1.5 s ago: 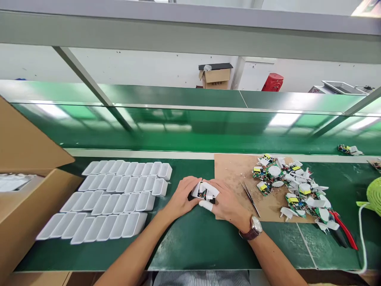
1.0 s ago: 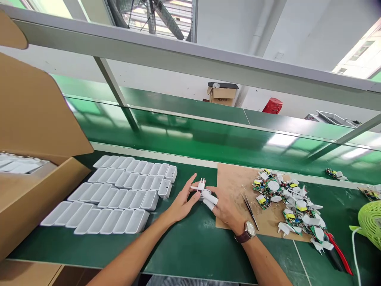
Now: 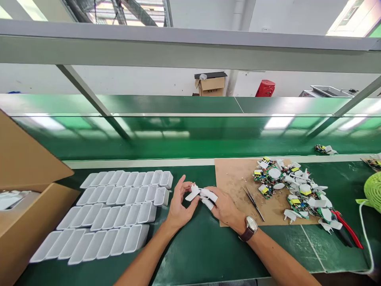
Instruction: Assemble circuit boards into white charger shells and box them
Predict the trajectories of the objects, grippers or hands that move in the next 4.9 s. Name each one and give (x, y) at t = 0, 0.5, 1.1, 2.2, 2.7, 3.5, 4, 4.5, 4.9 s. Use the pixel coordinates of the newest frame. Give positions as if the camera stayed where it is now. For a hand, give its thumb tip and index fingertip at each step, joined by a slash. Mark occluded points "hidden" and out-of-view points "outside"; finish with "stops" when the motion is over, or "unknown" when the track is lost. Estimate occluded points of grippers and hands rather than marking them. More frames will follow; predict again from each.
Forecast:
white charger with plug cap: (199, 193) (200, 193) (201, 195) (206, 191) (204, 196) (203, 196) (207, 167) (211, 167) (212, 168)
left hand: (197, 195)/(185, 176) (197, 195)/(188, 177) (206, 205)/(197, 186) (197, 193)/(196, 186) (205, 196)/(205, 192) (213, 204)/(210, 192) (214, 173)/(210, 160) (219, 173)/(212, 160) (220, 173)/(214, 161)
right hand: (206, 200)/(198, 192) (206, 203)/(203, 191) (206, 195)/(197, 197) (206, 200)/(207, 180) (198, 209)/(202, 181) (201, 209)/(204, 180) (219, 193)/(219, 190) (217, 201)/(217, 197) (217, 200)/(216, 198)

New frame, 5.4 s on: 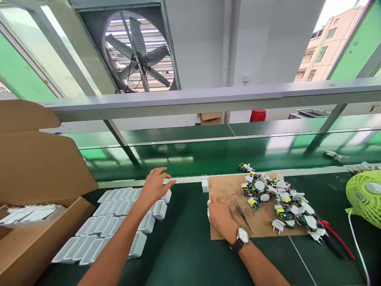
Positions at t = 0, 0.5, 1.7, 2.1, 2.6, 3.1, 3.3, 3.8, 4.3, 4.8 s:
white charger shell: (167, 194) (197, 205) (198, 208) (192, 207) (194, 205) (195, 207) (196, 207) stops
circuit board with white plug: (245, 167) (245, 167) (216, 207) (215, 208) (202, 202) (200, 205) (200, 205) (200, 205) (200, 205) (197, 200)
left hand: (176, 181)/(172, 180) (195, 207)/(192, 214) (194, 217)/(195, 195) (197, 215)/(190, 192) (193, 211)/(192, 194) (193, 209)/(195, 195) (193, 209)/(196, 195) (194, 210)/(196, 196) (196, 211)/(198, 197) (191, 203)/(193, 190)
right hand: (214, 212)/(209, 210) (214, 206)/(214, 201) (222, 214)/(214, 202) (219, 217)/(211, 202) (205, 207)/(198, 192) (203, 212)/(196, 195) (203, 213)/(196, 195) (205, 212)/(197, 192) (202, 213)/(196, 194) (202, 210)/(194, 202)

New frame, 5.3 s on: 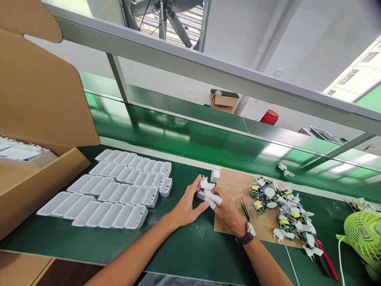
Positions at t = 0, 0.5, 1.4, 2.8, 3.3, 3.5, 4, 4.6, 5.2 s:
white charger shell: (204, 195) (203, 194) (206, 197) (205, 199) (203, 203) (203, 203) (200, 201) (209, 174) (209, 173)
circuit board with white plug: (206, 186) (203, 190) (211, 188) (207, 192) (207, 196) (208, 197) (205, 198) hidden hidden
left hand: (206, 203)/(200, 176) (203, 197)/(200, 176) (210, 205)/(205, 181) (208, 202)/(210, 196) (211, 206)/(213, 203) (213, 207)/(216, 206) (206, 210)/(203, 210) (212, 178)/(210, 178) (237, 165)/(230, 165)
right hand: (209, 201)/(204, 191) (208, 201)/(201, 193) (213, 192)/(205, 190) (206, 205)/(208, 187) (204, 210)/(207, 187) (202, 209)/(205, 189) (197, 214)/(205, 186) (220, 196)/(218, 195) (217, 198)/(215, 197)

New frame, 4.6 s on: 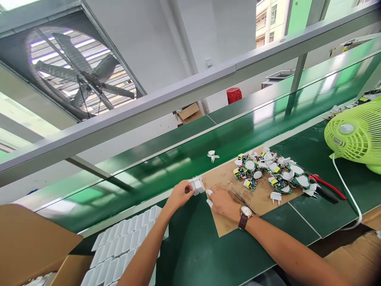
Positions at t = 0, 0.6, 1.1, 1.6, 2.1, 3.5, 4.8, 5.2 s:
white charger shell: (165, 231) hidden hidden hidden (161, 228) (204, 212) (198, 212) (199, 213)
circuit board with white plug: (213, 156) (213, 156) (202, 154) (187, 218) (183, 236) (180, 206) (166, 212) (168, 209)
left hand: (193, 191)/(191, 192) (205, 165)/(203, 168) (201, 156)/(197, 157) (190, 215)/(191, 198) (159, 231)/(160, 221) (199, 224)/(189, 201) (189, 217)/(186, 203) (190, 216)/(187, 203)
right hand: (212, 200)/(211, 200) (213, 203)/(212, 202) (215, 205)/(212, 202) (211, 198)/(211, 198) (201, 218)/(192, 211) (210, 207)/(197, 193) (202, 215)/(188, 201) (203, 215)/(189, 200)

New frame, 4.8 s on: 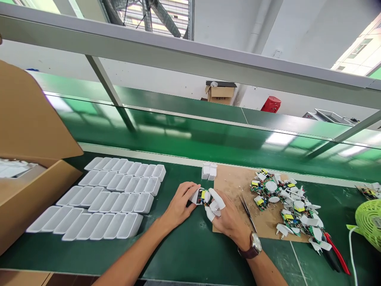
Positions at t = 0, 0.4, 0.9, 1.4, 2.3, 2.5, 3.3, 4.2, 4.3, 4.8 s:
circuit board with white plug: (205, 196) (206, 196) (206, 196) (206, 197) (195, 201) (197, 193) (195, 193) (192, 198) (192, 196) (200, 188)
left hand: (194, 199)/(201, 186) (195, 198)/(202, 186) (196, 200)/(202, 187) (197, 200)/(201, 186) (198, 203)/(199, 183) (195, 197)/(195, 179) (199, 206)/(190, 178) (195, 200)/(195, 184) (196, 200)/(195, 183) (203, 211)/(194, 186)
right hand: (212, 207)/(209, 188) (212, 207)/(210, 188) (212, 208)/(209, 189) (212, 207)/(208, 189) (212, 203)/(206, 196) (205, 207)/(199, 197) (206, 207)/(199, 198) (204, 208)/(201, 196) (203, 208)/(198, 197) (208, 196)/(196, 199)

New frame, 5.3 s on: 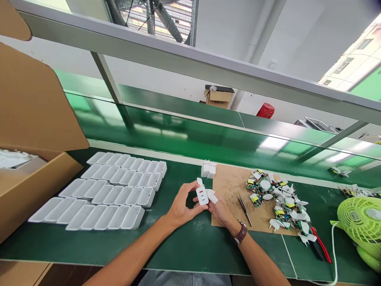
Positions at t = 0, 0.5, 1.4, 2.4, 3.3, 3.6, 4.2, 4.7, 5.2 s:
white charger shell: (202, 195) (203, 198) (198, 201) (199, 169) stops
white charger shell: (161, 168) (161, 168) (161, 168) hidden (198, 194) stops
circuit board with white plug: (200, 184) (201, 190) (202, 195) hidden hidden hidden hidden hidden hidden
circuit board with white plug: (251, 184) (251, 184) (251, 184) (251, 184) (251, 184) (246, 186) (235, 193) (218, 196) (209, 188)
left hand: (204, 206)/(197, 182) (199, 195)/(198, 193) (202, 208)/(203, 207) (202, 170)/(199, 163) (200, 192)/(196, 196) (198, 203)/(198, 202) (198, 203)/(200, 193) (196, 203)/(200, 183) (196, 201)/(194, 178)
right hand: (207, 192)/(198, 194) (199, 209)/(204, 184) (196, 213)/(202, 184) (205, 206)/(201, 192) (205, 203)/(201, 194) (245, 191)/(240, 180) (232, 195)/(233, 180) (227, 204)/(219, 190) (217, 197)/(215, 183)

